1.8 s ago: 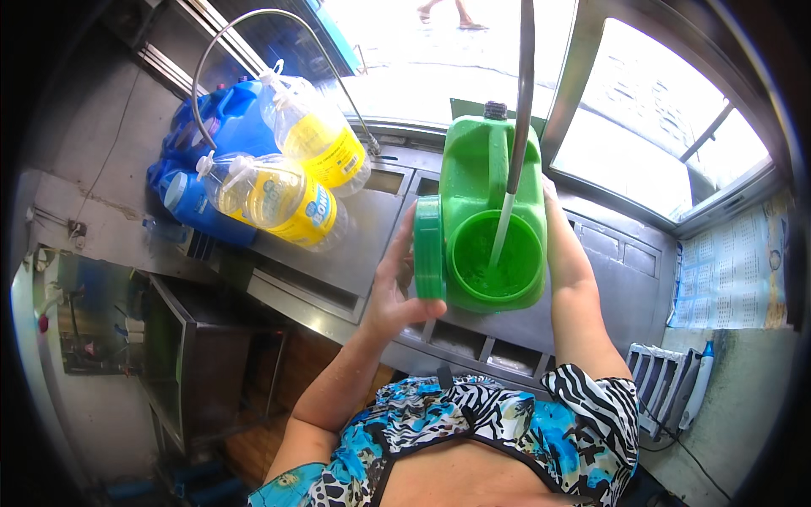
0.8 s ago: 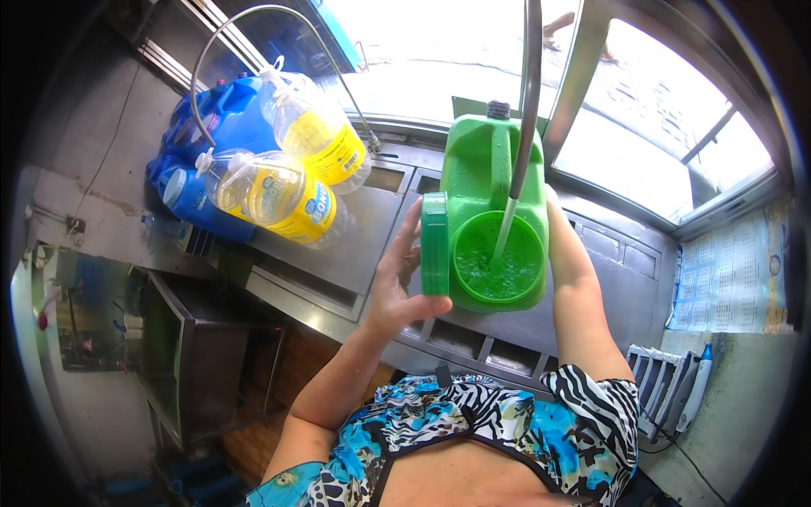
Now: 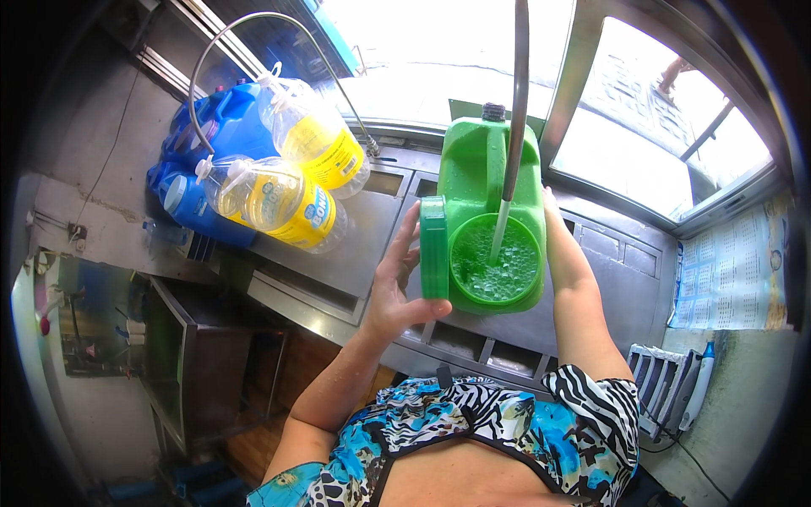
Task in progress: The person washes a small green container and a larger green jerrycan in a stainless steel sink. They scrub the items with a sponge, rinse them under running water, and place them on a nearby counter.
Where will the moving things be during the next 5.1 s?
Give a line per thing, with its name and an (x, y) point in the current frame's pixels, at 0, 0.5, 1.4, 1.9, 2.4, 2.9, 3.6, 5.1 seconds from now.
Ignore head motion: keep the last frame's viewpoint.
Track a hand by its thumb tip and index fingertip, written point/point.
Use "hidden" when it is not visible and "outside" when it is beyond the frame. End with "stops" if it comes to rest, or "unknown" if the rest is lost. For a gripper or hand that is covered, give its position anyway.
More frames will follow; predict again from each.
green jerrycan with dark spout: (492, 212) (492, 212) (472, 178) (466, 168) (468, 185) (532, 233) (619, 207) hidden
round dark green lid: (433, 248) (424, 231) (491, 229) (485, 221) (479, 230) (499, 259) (653, 262) hidden
left hand: (446, 306)/(417, 210) (442, 287)/(406, 196) (514, 280)/(483, 187) (514, 265)/(479, 180) (426, 306)/(395, 205) (436, 288)/(478, 196) (610, 316)/(580, 222) (199, 446)/(197, 445)

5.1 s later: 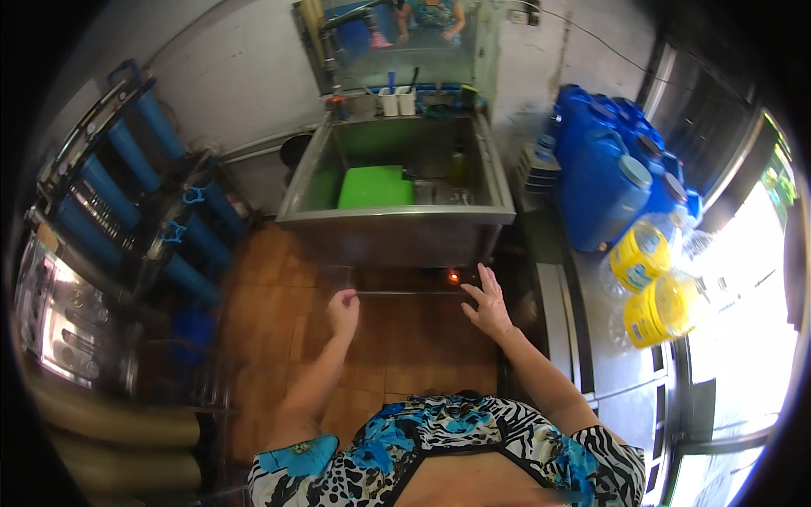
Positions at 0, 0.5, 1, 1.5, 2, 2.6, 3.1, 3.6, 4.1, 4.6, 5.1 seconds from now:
large green jerrycan: (376, 189) (376, 189) (376, 189) (363, 196) (368, 207) (349, 189) (350, 198) (349, 207) (350, 213) (363, 224) (367, 225)
purple plastic spout seal: hidden (393, 212) (393, 212) (393, 212) (393, 212) (393, 212) (393, 212) (388, 213) (401, 220) (415, 228) (335, 163)
small metal cutter: hidden hidden hidden hidden (473, 178) (404, 202) (403, 207) (391, 189) (403, 197) (415, 204) (379, 180)
left hand: (354, 297)/(351, 291) (348, 268)/(343, 261) (351, 255)/(343, 256) (369, 217)/(367, 206) (384, 215)/(372, 207) (365, 216)/(353, 193) (366, 221)/(352, 193) (364, 214)/(349, 185) (369, 207)/(353, 180) (372, 199)/(365, 173) (327, 150)/(328, 138)
right hand: (465, 306)/(464, 286) (390, 256)/(393, 245) (472, 202)/(476, 185) (476, 198)/(480, 194) (476, 187)/(478, 182) (407, 203)/(409, 204) (400, 209)/(397, 211) (391, 190)/(396, 191) (386, 189)/(389, 192) (402, 205)/(408, 216) (376, 181)/(373, 188)

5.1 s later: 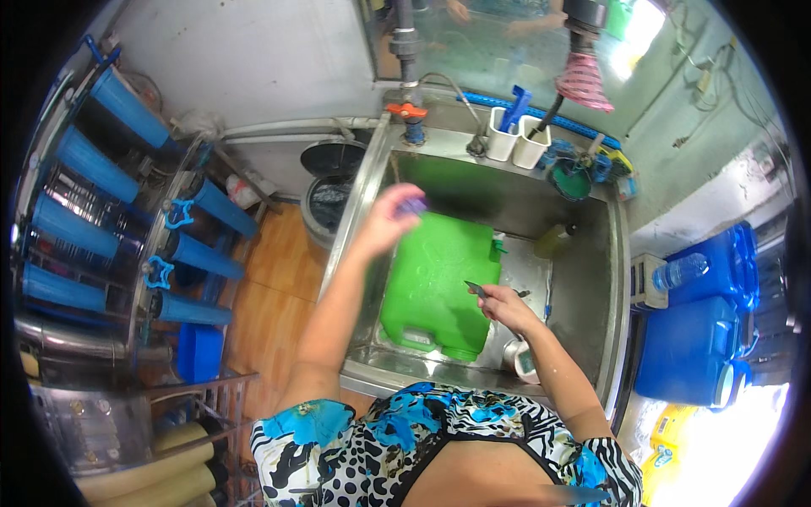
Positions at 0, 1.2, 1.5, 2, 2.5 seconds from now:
large green jerrycan: (438, 286) (438, 286) (441, 290) (444, 300) (454, 297)
yellow and green sponge: (526, 363) (526, 363) (525, 359) (513, 324) (489, 264)
left hand: (412, 225)/(414, 202) (423, 137)/(417, 133) (453, 232)/(448, 216) (458, 232)/(436, 219) (461, 289)/(436, 244)
right hand: (480, 297)/(474, 301) (582, 298)/(584, 288) (518, 372)/(518, 373) (515, 376)/(511, 376) (489, 262)/(474, 251)

